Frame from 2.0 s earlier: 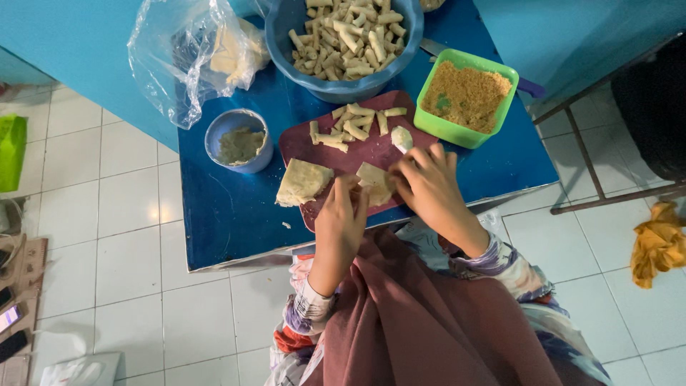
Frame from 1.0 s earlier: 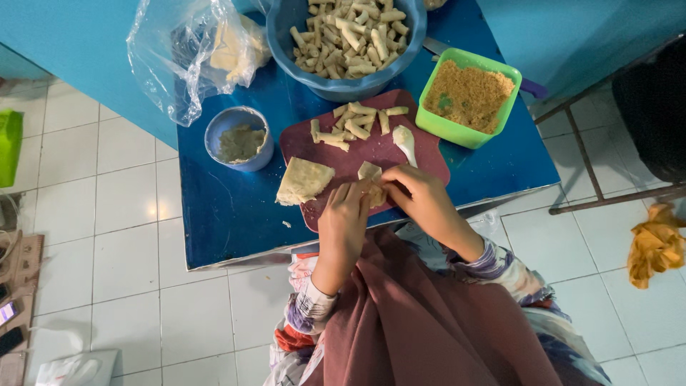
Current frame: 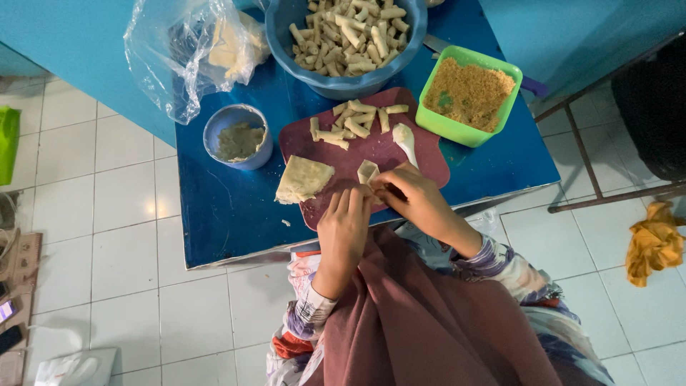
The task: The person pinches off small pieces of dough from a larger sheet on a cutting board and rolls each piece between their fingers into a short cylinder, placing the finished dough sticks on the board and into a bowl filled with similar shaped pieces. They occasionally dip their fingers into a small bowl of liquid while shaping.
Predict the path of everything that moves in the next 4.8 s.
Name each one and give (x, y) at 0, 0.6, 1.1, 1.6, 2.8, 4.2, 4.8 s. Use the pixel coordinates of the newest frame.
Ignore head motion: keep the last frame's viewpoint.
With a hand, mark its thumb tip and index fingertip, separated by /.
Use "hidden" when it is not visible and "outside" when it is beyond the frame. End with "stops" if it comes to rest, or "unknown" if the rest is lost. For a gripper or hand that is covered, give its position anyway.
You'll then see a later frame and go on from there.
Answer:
left hand: (369, 199)/(365, 195) (365, 211)/(369, 196) (367, 200)/(363, 190) (363, 198)/(364, 192) (360, 191)/(362, 173) (362, 157)/(324, 98) (358, 151)/(331, 90)
right hand: (379, 193)/(376, 180) (384, 197)/(376, 186) (380, 196)/(379, 187) (383, 196)/(380, 186) (382, 189)/(377, 178) (377, 132)/(369, 99) (355, 129)/(344, 101)

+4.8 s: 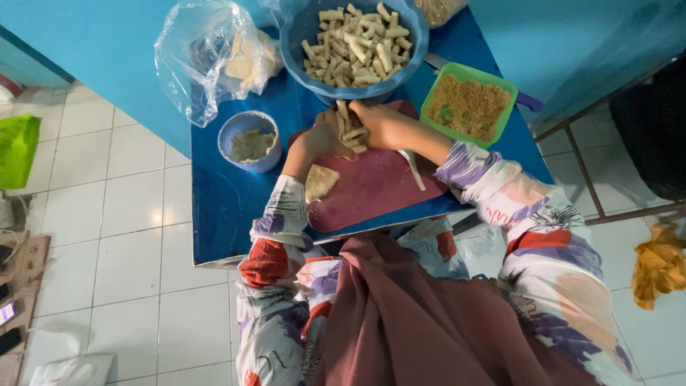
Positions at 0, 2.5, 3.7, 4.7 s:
left hand: (363, 161)/(338, 103) (296, 62)/(310, 46) (312, 175)/(311, 170) (324, 175)/(318, 173)
right hand: (360, 141)/(350, 114) (350, 15)/outside (340, 178)/(333, 167) (340, 180)/(333, 172)

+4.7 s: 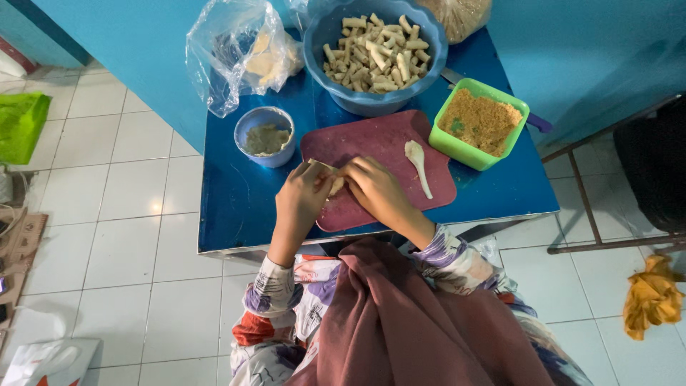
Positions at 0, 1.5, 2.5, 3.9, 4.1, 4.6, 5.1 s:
thin dough wrapper: hidden (280, 134) (383, 174) stops
white plastic spoon: (418, 164) (418, 164) (399, 157) (431, 145) stops
stack of dough sheets: (331, 180) (321, 180) (313, 181) stops
left hand: (332, 177)/(326, 174) (289, 145)/(287, 139) (387, 201)/(386, 182) (363, 187)/(354, 181) (364, 188)/(357, 183) (368, 181)/(362, 174) (364, 182)/(359, 172)
right hand: (347, 182)/(342, 174) (352, 188)/(338, 174) (401, 172)/(385, 161) (462, 131)/(463, 127) (453, 122)/(467, 115) (445, 135)/(439, 129) (453, 110)/(454, 110)

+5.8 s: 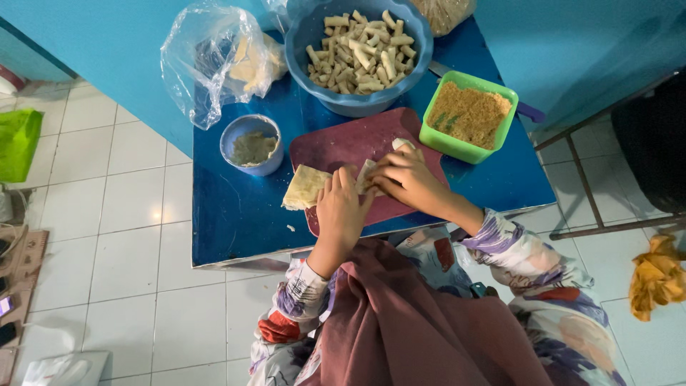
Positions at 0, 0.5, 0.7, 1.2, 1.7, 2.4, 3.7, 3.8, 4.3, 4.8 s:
left hand: (372, 190)/(353, 170) (364, 183)/(355, 171) (368, 180)/(360, 169) (371, 184)/(367, 177) (370, 200)/(365, 183) (364, 179)/(363, 177) (364, 181)/(364, 177) (362, 176)/(362, 174) (366, 179)/(362, 163) (360, 180)/(361, 167)
right hand: (375, 185)/(371, 177) (395, 173)/(393, 163) (393, 177)/(398, 169) (384, 175)/(383, 164) (391, 191)/(376, 182) (381, 182)/(377, 174) (379, 183)/(376, 173) (378, 181)/(376, 170) (378, 176)/(374, 164) (377, 171)/(371, 159)

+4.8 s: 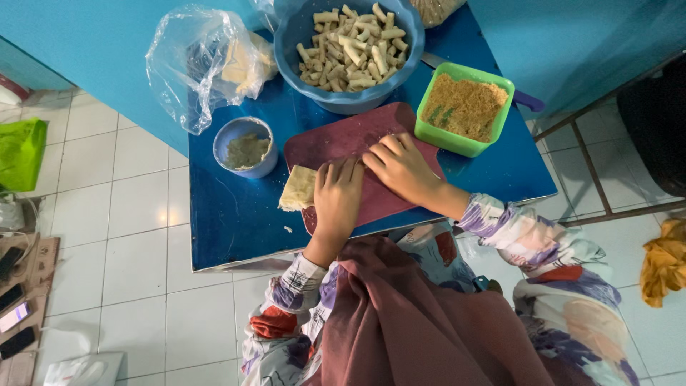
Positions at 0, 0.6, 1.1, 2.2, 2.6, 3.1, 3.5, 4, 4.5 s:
thin dough wrapper: (362, 162) (357, 156) (347, 133) stops
thin dough wrapper: hidden hidden hidden hidden (282, 170) (364, 168) (380, 172) stops
white plastic spoon: (398, 148) (398, 148) (398, 148) (398, 148) (398, 148) (392, 147) (391, 150) (369, 163) (385, 145)
stack of dough sheets: (299, 188) (306, 183) (318, 182) (315, 182) (306, 187) stops
left hand: (358, 177)/(359, 164) (331, 182)/(322, 159) (318, 182)/(313, 178) (314, 182)/(311, 180) (270, 168)/(267, 169) (370, 170)/(367, 172) (380, 195)/(373, 174) (371, 196)/(372, 176) (370, 193)/(373, 176)
right hand: (375, 168)/(368, 156) (368, 159)/(358, 139) (344, 181)/(340, 172) (339, 178)/(333, 172) (337, 191)/(323, 184) (401, 155)/(402, 143) (406, 156)/(401, 140) (401, 165)/(381, 163) (405, 149)/(397, 145)

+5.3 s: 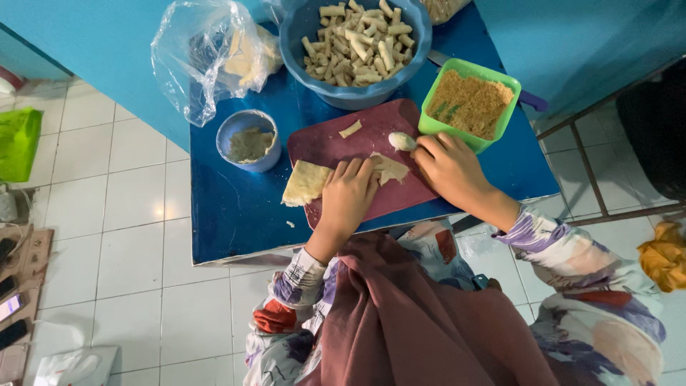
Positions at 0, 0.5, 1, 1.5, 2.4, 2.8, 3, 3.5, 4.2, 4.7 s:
left hand: (373, 176)/(374, 166) (375, 185)/(375, 179) (374, 185)/(373, 176) (375, 187)/(375, 181) (406, 162)/(417, 140) (398, 170)/(410, 147) (383, 176)/(393, 160) (360, 176)/(349, 166) (368, 179)/(357, 176) (368, 179)/(355, 177)
right hand: (423, 165)/(416, 154) (386, 184)/(384, 171) (384, 190)/(385, 179) (400, 186)/(402, 179) (330, 241)/(324, 228) (337, 227)/(335, 218) (365, 197)/(366, 189) (437, 120)/(427, 106) (454, 104)/(454, 100) (384, 170)/(387, 166)

